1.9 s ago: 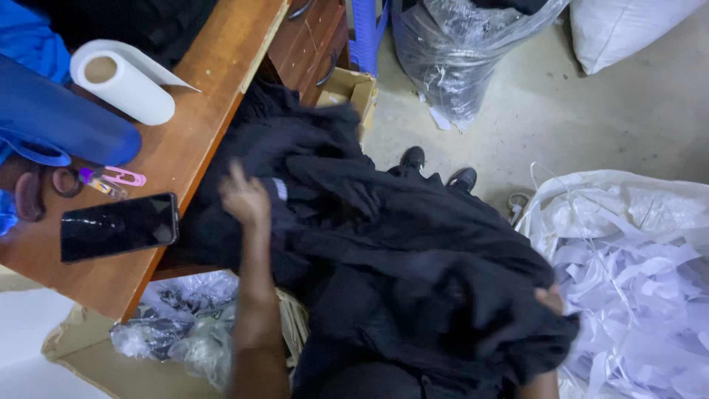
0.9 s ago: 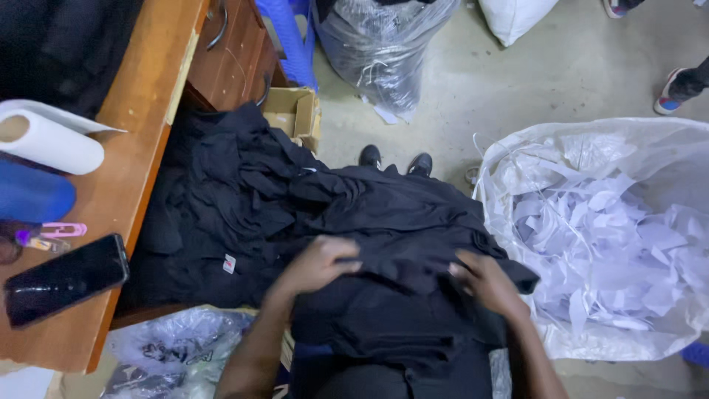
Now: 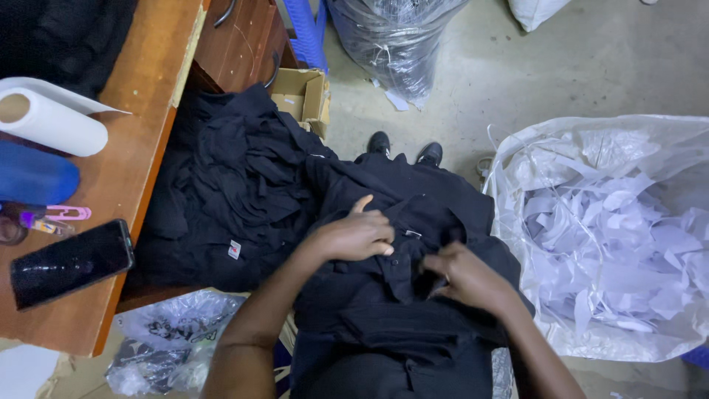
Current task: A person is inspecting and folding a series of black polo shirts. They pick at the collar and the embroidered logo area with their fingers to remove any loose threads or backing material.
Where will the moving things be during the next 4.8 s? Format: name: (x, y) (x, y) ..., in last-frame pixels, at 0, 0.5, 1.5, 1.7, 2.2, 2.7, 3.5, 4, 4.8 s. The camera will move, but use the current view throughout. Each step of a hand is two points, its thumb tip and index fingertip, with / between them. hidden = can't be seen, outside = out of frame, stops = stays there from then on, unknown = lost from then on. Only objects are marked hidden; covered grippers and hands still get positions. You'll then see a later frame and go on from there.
black polo shirt: (410, 249) (410, 257) (409, 263) (409, 262) (409, 267) (406, 267) (406, 258) (406, 259) (405, 269)
left hand: (393, 259)/(396, 246) (399, 268)/(399, 261) (413, 272)/(411, 283) (409, 271)/(409, 277) (401, 267)/(404, 276) (406, 266)/(405, 273) (413, 288)/(408, 290) (416, 283)/(406, 279) (401, 328)/(389, 321)
right hand: (428, 311)/(422, 273) (426, 299)/(424, 275) (420, 281)/(419, 277) (409, 283)/(408, 274) (407, 282)/(407, 273) (412, 276)/(412, 269) (418, 283)/(426, 270) (416, 275)/(423, 264) (468, 324)/(462, 313)

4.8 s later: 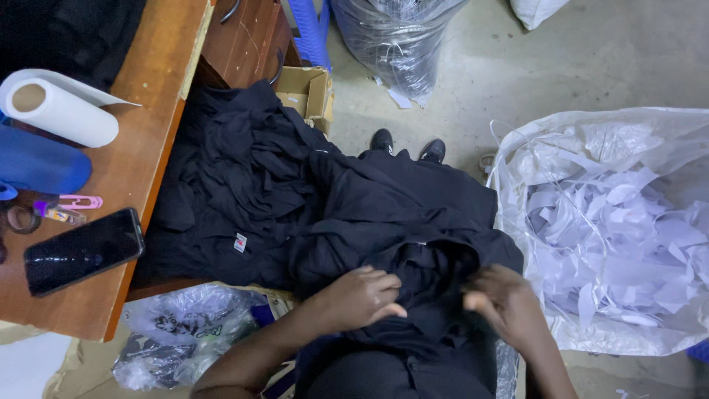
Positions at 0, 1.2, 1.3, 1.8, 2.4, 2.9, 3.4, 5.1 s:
black polo shirt: (408, 255) (411, 258) (411, 260) (420, 248) (410, 260) (415, 254) (379, 241) (408, 192)
left hand: (403, 312)/(391, 306) (389, 264)/(381, 235) (404, 265)/(389, 239) (361, 240)/(374, 230) (432, 334)/(435, 328) (393, 286)/(398, 271) (259, 269)/(256, 266) (302, 248)/(321, 236)
right hand: (469, 308)/(463, 300) (491, 276)/(472, 269) (468, 284)/(470, 267) (516, 258)/(512, 261) (412, 283)/(412, 292) (405, 294)/(406, 297) (449, 287)/(442, 273) (531, 270)/(529, 265)

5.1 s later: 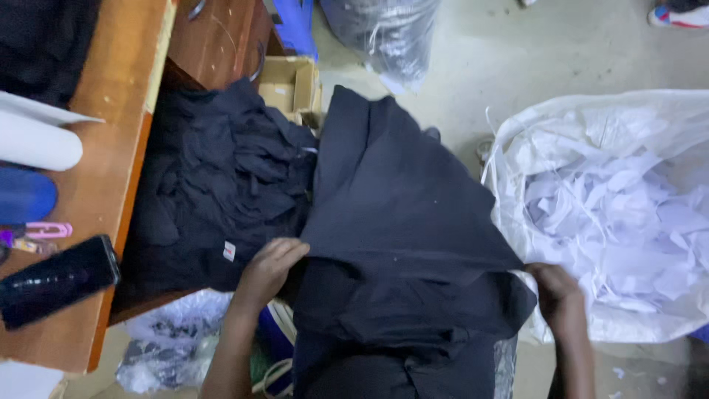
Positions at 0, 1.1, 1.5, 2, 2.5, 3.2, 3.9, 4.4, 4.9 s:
black polo shirt: (399, 199) (390, 259) (412, 241) (414, 237) (384, 241) (375, 200) (383, 242) (401, 158) (384, 189)
left hand: (290, 265)/(310, 252) (333, 323)/(338, 323) (451, 314)/(468, 307) (471, 356)/(488, 354) (332, 162)/(332, 171) (300, 154)/(299, 162) (385, 162)/(374, 162) (354, 135)/(349, 136) (382, 155)/(373, 152)
right hand: (530, 274)/(527, 269) (464, 332)/(457, 325) (500, 278)/(513, 284) (546, 314)/(543, 318) (478, 173)/(485, 176) (493, 159)/(499, 159) (434, 172)/(439, 178) (462, 167)/(466, 171) (441, 147)/(446, 142)

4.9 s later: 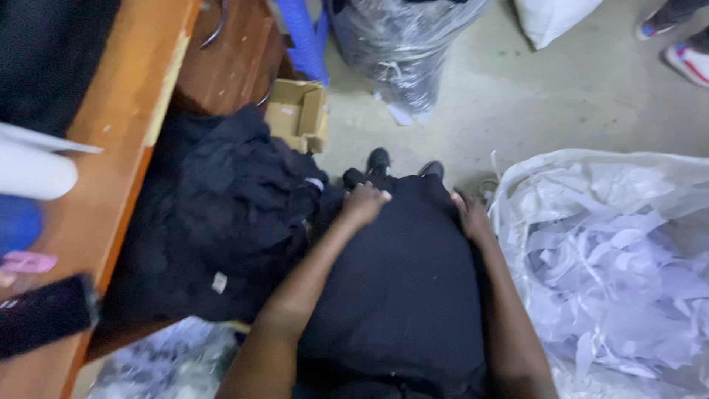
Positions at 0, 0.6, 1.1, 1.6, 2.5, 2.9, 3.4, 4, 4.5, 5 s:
black polo shirt: (399, 277) outside outside outside outside outside hidden hidden hidden hidden
black polo shirt: hidden (230, 212) (314, 256) (450, 270) (421, 260) (417, 261) (413, 293) (416, 295) (415, 297) (425, 277)
left hand: (390, 199)/(381, 194) (258, 258)/(244, 252) (387, 325)/(382, 324) (392, 293)/(392, 266) (354, 255)/(348, 237) (348, 245)/(349, 236) (416, 366)/(423, 358) (418, 368)/(407, 365) (396, 355)/(404, 348) (378, 284)/(375, 269)
right hand: (450, 197)/(454, 191) (473, 322)/(477, 296) (397, 339)/(414, 278) (465, 301)/(442, 298) (396, 296)/(412, 263) (382, 272)/(379, 251) (436, 392)/(426, 381) (421, 357)/(417, 341) (402, 353)/(398, 330) (469, 300)/(466, 289)

